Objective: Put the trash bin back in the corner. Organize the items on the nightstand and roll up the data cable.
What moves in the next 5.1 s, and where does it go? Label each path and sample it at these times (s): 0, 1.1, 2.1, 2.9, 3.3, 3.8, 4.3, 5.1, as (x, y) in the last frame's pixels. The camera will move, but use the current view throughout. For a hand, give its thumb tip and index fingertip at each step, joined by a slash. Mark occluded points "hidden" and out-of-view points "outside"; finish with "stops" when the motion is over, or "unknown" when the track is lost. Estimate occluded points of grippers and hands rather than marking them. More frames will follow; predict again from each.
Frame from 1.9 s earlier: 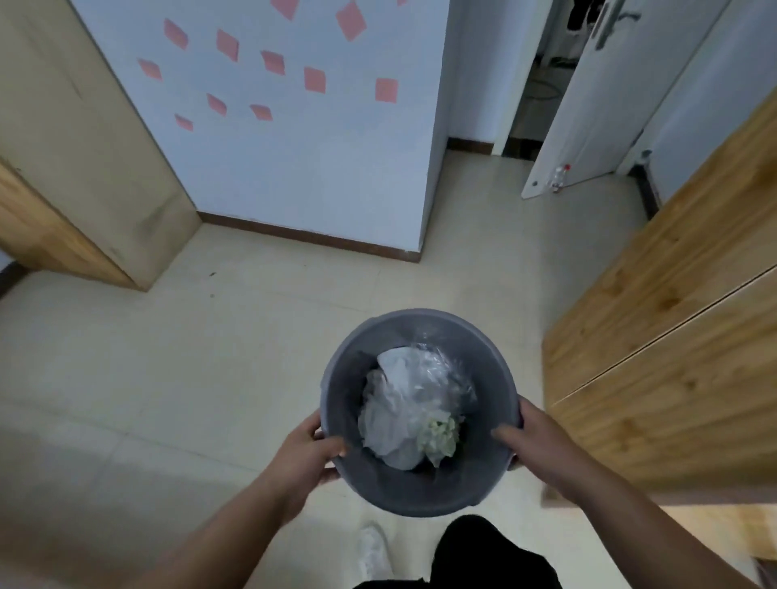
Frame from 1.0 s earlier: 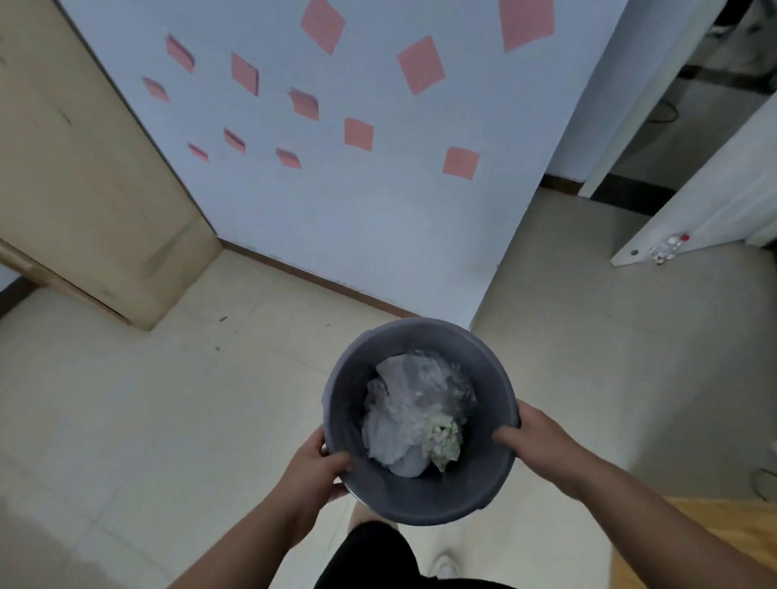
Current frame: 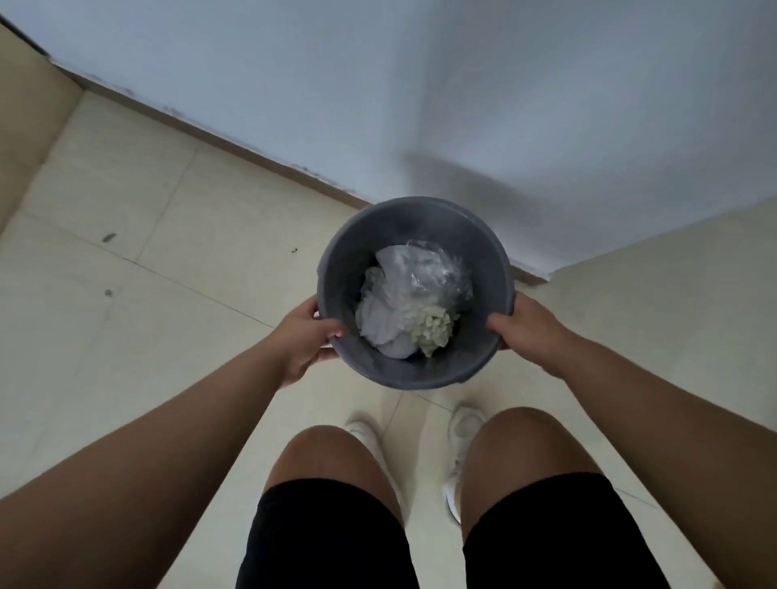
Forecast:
gray trash bin: (415, 293) (403, 256) (403, 256) hidden hidden hidden hidden hidden
left hand: (345, 334)/(348, 301) outside unknown
right hand: (488, 322)/(481, 310) (687, 558)/outside unknown

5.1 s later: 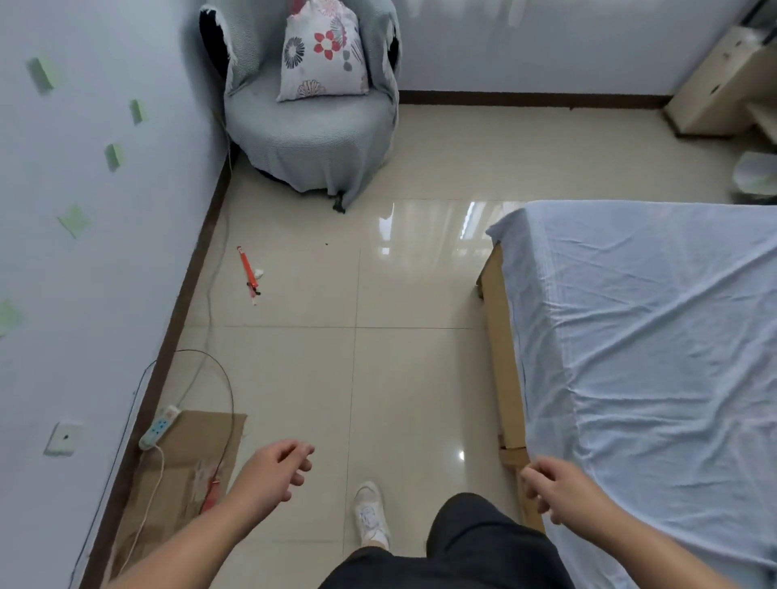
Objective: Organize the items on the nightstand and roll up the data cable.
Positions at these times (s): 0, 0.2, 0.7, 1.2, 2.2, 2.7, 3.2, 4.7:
left hand: (304, 448)/(312, 460) (329, 316)/(335, 336) (340, 222)/(349, 233) (391, 91)/(387, 109) (556, 43)/(551, 53) (699, 32)/(692, 40) (738, 50)/(732, 55) outside
right hand: (524, 473)/(523, 490) (522, 428)/(521, 440) (479, 198)/(477, 206) (493, 163)/(490, 168) (637, 86)/(628, 90) (670, 138)/(662, 136) outside outside

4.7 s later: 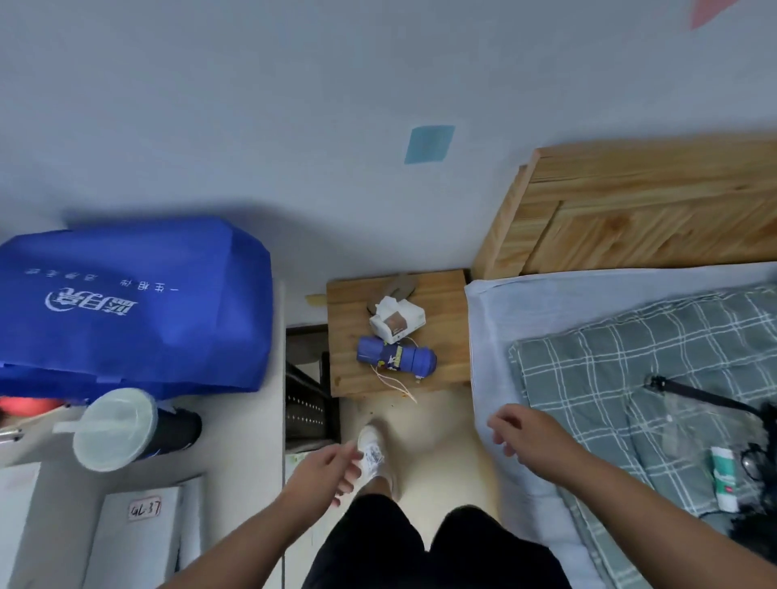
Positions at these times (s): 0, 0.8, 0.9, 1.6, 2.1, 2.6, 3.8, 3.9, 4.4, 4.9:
white tissue pack: (397, 319) (397, 319) (396, 317) (445, 288) (450, 286) (449, 279) (456, 282) stops
brown glasses case: (397, 290) (397, 290) (397, 290) (401, 286) (419, 283) (430, 283) stops
blue water bottle: (396, 356) (396, 356) (396, 356) (396, 356) (396, 356) (396, 356) (398, 242) (404, 237) (422, 210) (422, 210)
white data cable: (393, 381) (393, 381) (393, 381) (393, 381) (393, 381) (393, 381) (392, 355) (395, 357) (411, 357) (408, 362)
left hand: (349, 446)/(361, 465) (362, 318)/(370, 324) (363, 311)/(370, 318) (405, 303)/(387, 284) (435, 282)/(412, 287) (421, 298)/(417, 301) (405, 289)/(391, 278) (410, 287)/(396, 276) (410, 293)/(394, 279) (416, 301)/(420, 310)
right hand: (494, 423)/(493, 439) (408, 307)/(421, 321) (401, 306)/(413, 321) (445, 281)/(456, 273) (455, 279)/(470, 266) (448, 280)/(454, 264) (422, 349)/(413, 345) (421, 350)/(413, 348) (434, 351)/(425, 347) (421, 347)/(417, 350)

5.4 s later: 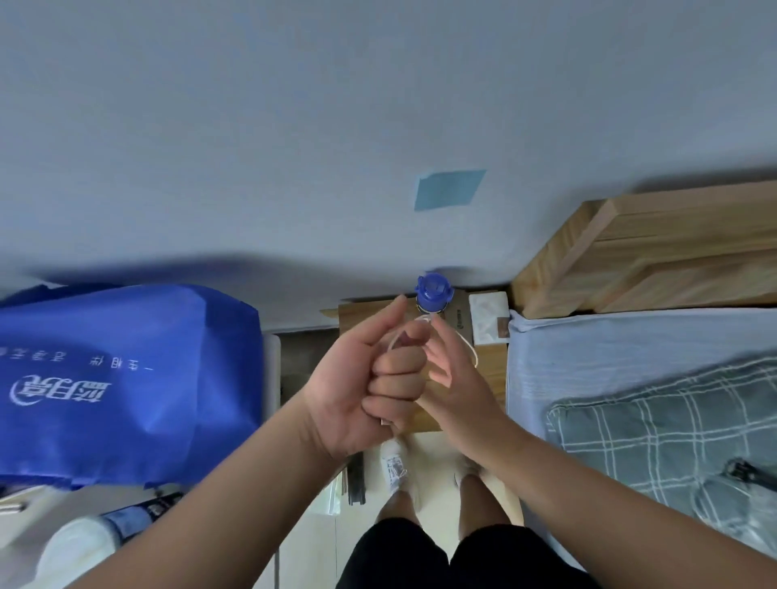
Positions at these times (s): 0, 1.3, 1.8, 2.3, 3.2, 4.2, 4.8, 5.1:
white data cable: (459, 340) (419, 365) (423, 415) (405, 360) (384, 353) (426, 467) (415, 446) (427, 437)
left hand: (415, 313)/(411, 338) (439, 324)/(437, 336) (400, 308)/(426, 358) (442, 372)/(433, 389) (403, 335)/(418, 385) (413, 379)/(423, 447) (389, 376)/(403, 432) (398, 378)/(413, 426)
right hand: (403, 384)/(418, 325) (438, 401)/(459, 427) (433, 370)/(439, 407) (451, 400)/(462, 437) (431, 444)/(451, 479) (416, 404)/(423, 455) (433, 394)/(416, 420) (424, 395)/(408, 411)

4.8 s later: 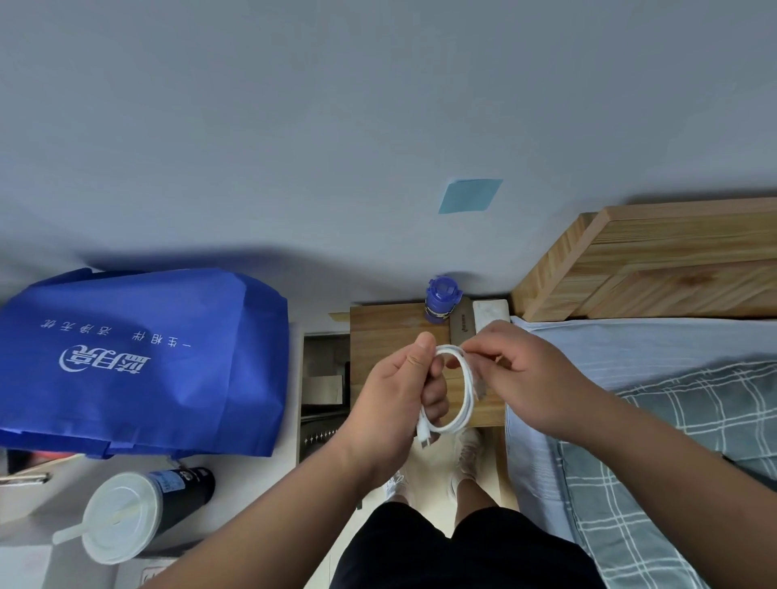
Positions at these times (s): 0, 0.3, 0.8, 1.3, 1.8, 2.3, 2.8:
white data cable: (448, 391) (457, 388) (456, 384) (448, 355) (446, 366) (429, 347) (430, 340)
left hand: (428, 333)/(439, 377) (433, 338)/(444, 379) (434, 329)/(437, 372) (435, 308)/(444, 338) (428, 354)/(435, 352) (422, 358)/(426, 357) (427, 349)/(420, 364)
right hand: (461, 353)/(450, 368) (454, 353)/(441, 366) (463, 347)/(458, 380) (452, 371)/(445, 362) (454, 365)/(449, 373) (439, 362)/(435, 365) (443, 366)/(438, 361)

